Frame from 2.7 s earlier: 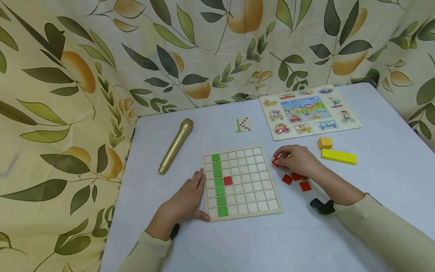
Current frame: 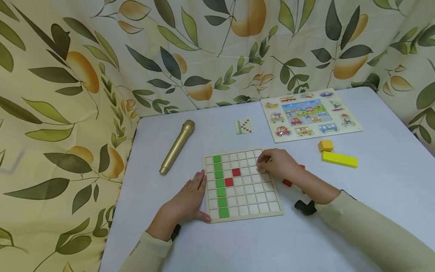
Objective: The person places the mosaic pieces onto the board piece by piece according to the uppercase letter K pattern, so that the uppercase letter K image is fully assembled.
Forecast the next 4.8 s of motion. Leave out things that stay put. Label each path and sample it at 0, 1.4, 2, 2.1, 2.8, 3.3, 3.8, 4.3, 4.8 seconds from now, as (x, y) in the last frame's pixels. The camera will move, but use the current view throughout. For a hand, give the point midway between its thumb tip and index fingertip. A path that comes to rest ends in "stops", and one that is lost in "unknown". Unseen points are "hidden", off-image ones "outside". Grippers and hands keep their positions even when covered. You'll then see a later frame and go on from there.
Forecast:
red square mosaic tile: (302, 167) (300, 168) (284, 161) (282, 161) (260, 157) (248, 161) (243, 162) stops
right hand: (266, 165) (303, 168) (291, 160) (289, 160) (268, 155) (256, 159) (251, 161) (251, 161) (270, 157)

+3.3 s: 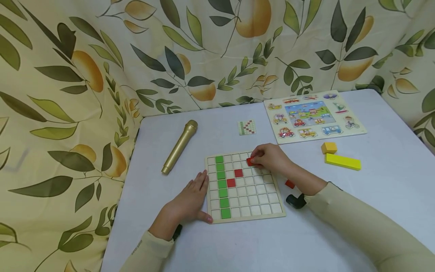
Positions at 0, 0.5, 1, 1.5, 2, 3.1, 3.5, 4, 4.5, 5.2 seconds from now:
red square mosaic tile: (309, 180) (309, 180) (309, 180) (309, 180) (309, 180) (310, 181) (308, 176) (284, 160) (265, 155) (253, 154)
right hand: (259, 160) (254, 162) (254, 162) (273, 158) (300, 167) (317, 180) (315, 175) (292, 157) (273, 151) (261, 151)

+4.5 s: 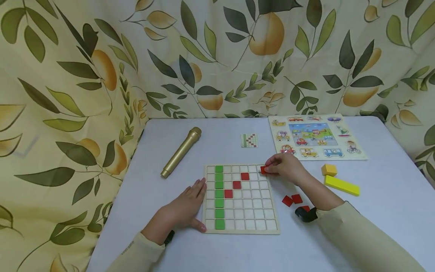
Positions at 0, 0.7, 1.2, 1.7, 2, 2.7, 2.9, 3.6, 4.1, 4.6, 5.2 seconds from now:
red square mosaic tile: (264, 170) (253, 168) stops
red square mosaic tile: (297, 199) (297, 199) (297, 199) (297, 199) (297, 199) (296, 199) (296, 199) (297, 195) (284, 188) (263, 192) (244, 199)
right hand: (273, 167) (261, 165) (261, 166) (266, 166) (282, 171) (304, 196) (303, 198) (304, 195) (291, 187) (271, 190) (253, 198)

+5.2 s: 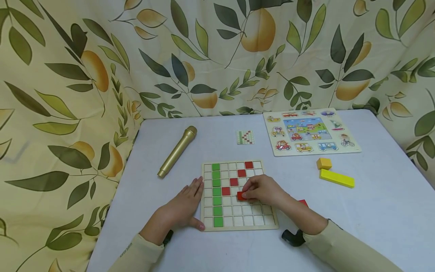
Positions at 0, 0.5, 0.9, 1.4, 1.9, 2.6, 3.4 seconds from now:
red square mosaic tile: (284, 196) (284, 196) (284, 196) (284, 196) (284, 196) (283, 195) (271, 196)
right hand: (250, 194) (245, 198) (244, 199) (257, 190) (286, 189) (289, 196) (280, 194)

